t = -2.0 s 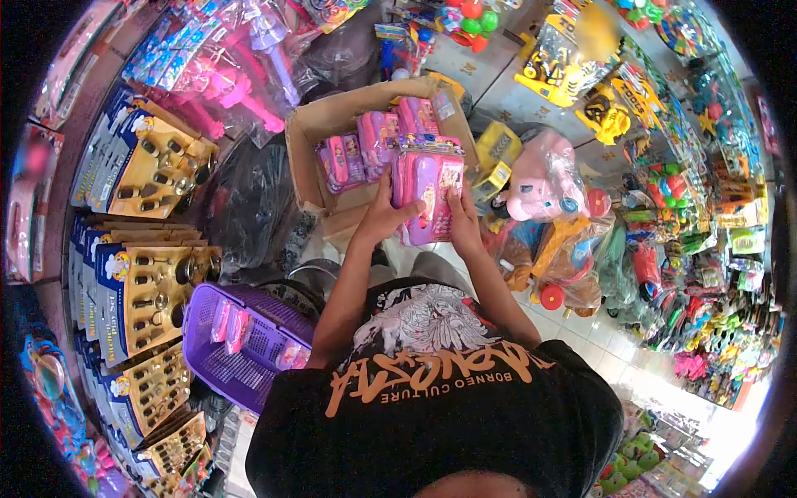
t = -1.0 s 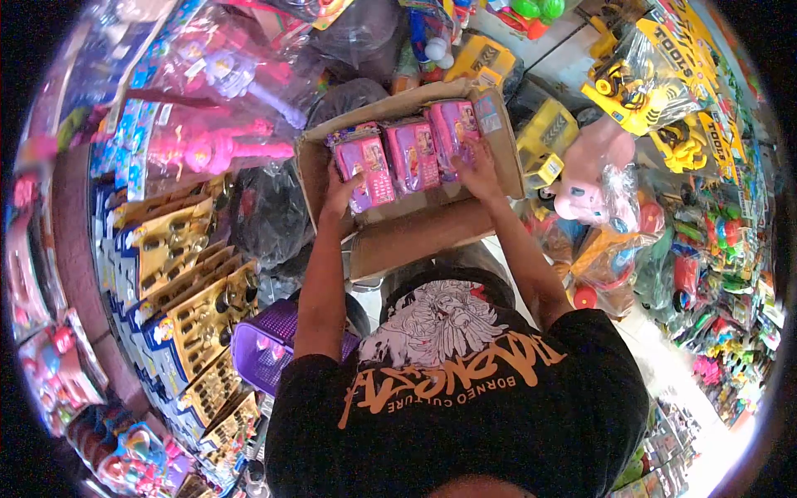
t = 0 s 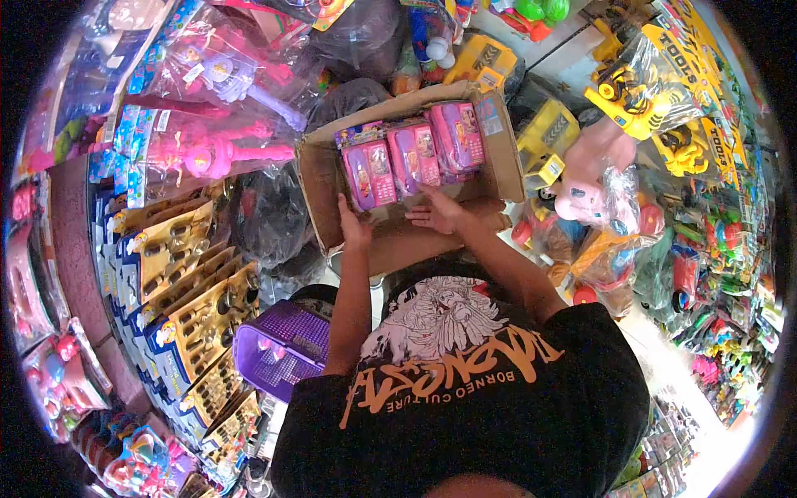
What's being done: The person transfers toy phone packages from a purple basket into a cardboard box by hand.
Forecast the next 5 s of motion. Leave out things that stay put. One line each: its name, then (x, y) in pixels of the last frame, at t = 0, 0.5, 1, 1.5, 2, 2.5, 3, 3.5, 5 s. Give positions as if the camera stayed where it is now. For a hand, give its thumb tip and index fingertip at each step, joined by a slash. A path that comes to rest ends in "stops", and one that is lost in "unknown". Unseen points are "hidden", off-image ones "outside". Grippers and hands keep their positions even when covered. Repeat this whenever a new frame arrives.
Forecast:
left hand: (343, 194)/(355, 191) (340, 193)/(363, 181) (342, 205)/(362, 196) (347, 205)/(361, 198) (347, 210)/(355, 207) (458, 284)/(449, 288) (443, 303)/(442, 299) (427, 345)/(425, 337) (288, 348)/(268, 336)
right hand: (415, 188)/(413, 196) (417, 179)/(413, 179) (440, 168)/(420, 180) (431, 172)/(416, 181) (445, 175)/(433, 176) (473, 275)/(473, 268) (479, 313)/(480, 304) (473, 334)/(469, 326) (347, 351)/(333, 338)

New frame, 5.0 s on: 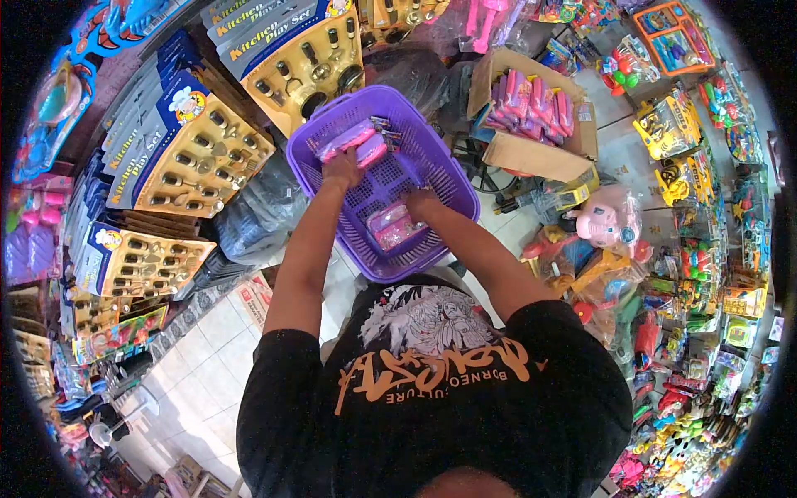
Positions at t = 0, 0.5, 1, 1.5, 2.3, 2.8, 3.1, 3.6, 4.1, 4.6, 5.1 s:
pink toy phone package: (367, 149) (357, 164) (417, 152) (536, 183) (564, 225) (583, 239) (587, 238) (584, 204) (579, 151) (550, 104) (541, 103)
pink toy phone package: (395, 224) (395, 215) (459, 186) (556, 198) (591, 248) (605, 265) (608, 267) (611, 229) (609, 164) (586, 116) (571, 113)
left hand: (364, 169)/(347, 147) (356, 159)/(340, 149) (427, 144)/(411, 134) (531, 192)/(525, 166) (581, 229)/(570, 223) (597, 237)/(590, 235) (603, 236)/(597, 231) (600, 210)/(593, 202) (599, 152)/(585, 140) (565, 100)/(548, 89) (557, 100)/(540, 91)
right hand: (415, 221)/(405, 201) (408, 207)/(389, 186) (487, 180)/(471, 143) (585, 198)/(629, 176) (598, 260)/(600, 250) (615, 274)/(611, 265) (614, 272)/(611, 269) (620, 234)/(617, 231) (611, 161)/(619, 168) (591, 111)/(595, 113) (571, 117)/(583, 113)

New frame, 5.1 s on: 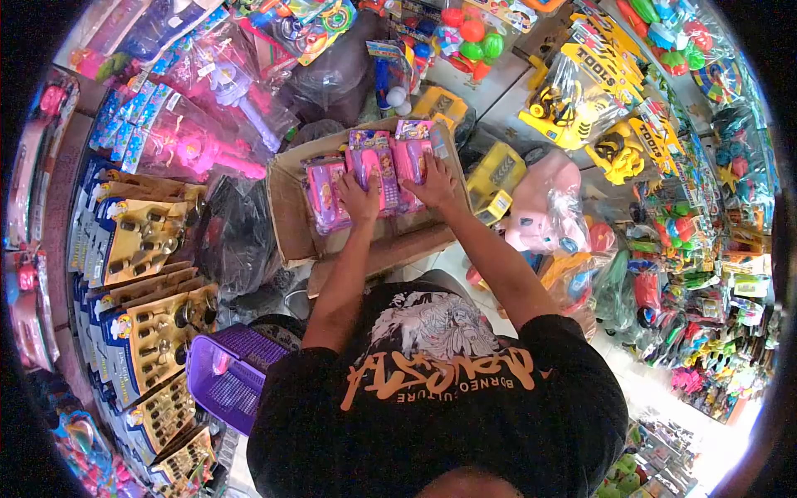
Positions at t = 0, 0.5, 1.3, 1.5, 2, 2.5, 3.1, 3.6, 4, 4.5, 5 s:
pink toy phone package: (220, 361) (220, 361) (220, 361) (220, 361) (220, 361) (220, 361) (220, 361) (220, 361) (226, 357) (230, 349) (235, 400)
left hand: (376, 175)/(353, 172) (377, 177)/(349, 166) (383, 181)/(351, 159) (387, 190)/(354, 161) (386, 201)/(353, 175) (412, 286)/(411, 293) (390, 374)/(387, 368) (348, 440)/(354, 426) (227, 374)/(212, 367) (233, 369)/(218, 360) (227, 423)/(229, 408)
right hand: (408, 181)/(430, 155) (401, 178)/(418, 147) (405, 194)/(417, 149) (412, 197)/(423, 151) (422, 204)/(432, 164) (454, 307)/(458, 296) (440, 387)/(430, 380) (370, 400)/(366, 402) (245, 402)/(247, 396) (260, 368)/(267, 354) (234, 400)/(232, 389)

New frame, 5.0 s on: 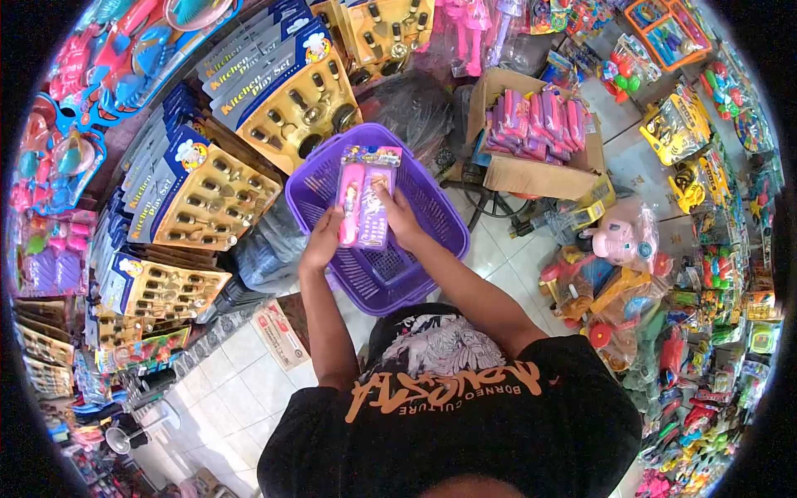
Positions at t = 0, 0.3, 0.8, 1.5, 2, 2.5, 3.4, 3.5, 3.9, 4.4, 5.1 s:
pink toy phone package: (365, 202) (428, 200) (549, 235) (585, 241) (573, 164) (532, 100) (521, 109) stops
left hand: (346, 209)/(343, 210) (420, 230)/(413, 203) (551, 249)/(545, 228) (596, 245)/(588, 208) (590, 162)/(573, 119) (535, 98)/(517, 68) (527, 102)/(508, 85) (529, 100)/(510, 85) (537, 119)/(524, 103) (586, 128)/(584, 106) (569, 130)/(570, 113)
right hand: (381, 187)/(373, 187) (462, 188)/(450, 184) (562, 251)/(562, 237) (605, 234)/(607, 222) (584, 165)/(589, 156) (561, 134)/(565, 125) (600, 150)/(607, 149) (596, 159)/(600, 163) (604, 173)/(599, 180) (604, 163)/(607, 161) (581, 156)/(587, 140)

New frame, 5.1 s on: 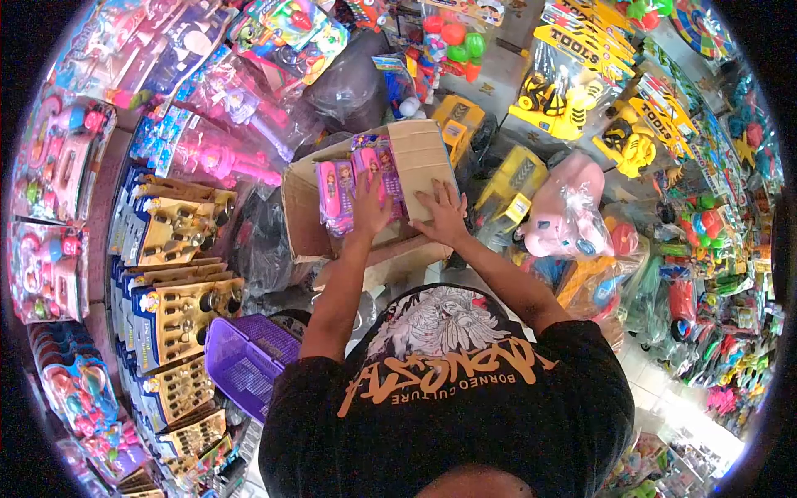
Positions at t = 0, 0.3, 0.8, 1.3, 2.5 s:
left hand: (389, 197)/(380, 174) (343, 240)/(324, 230) (319, 290)/(324, 292) (295, 284)/(300, 272) (297, 247)/(284, 240)
right hand: (413, 225)/(418, 195) (413, 227)/(418, 196) (424, 229)/(416, 199) (447, 201)/(431, 197) (412, 199)/(449, 165)

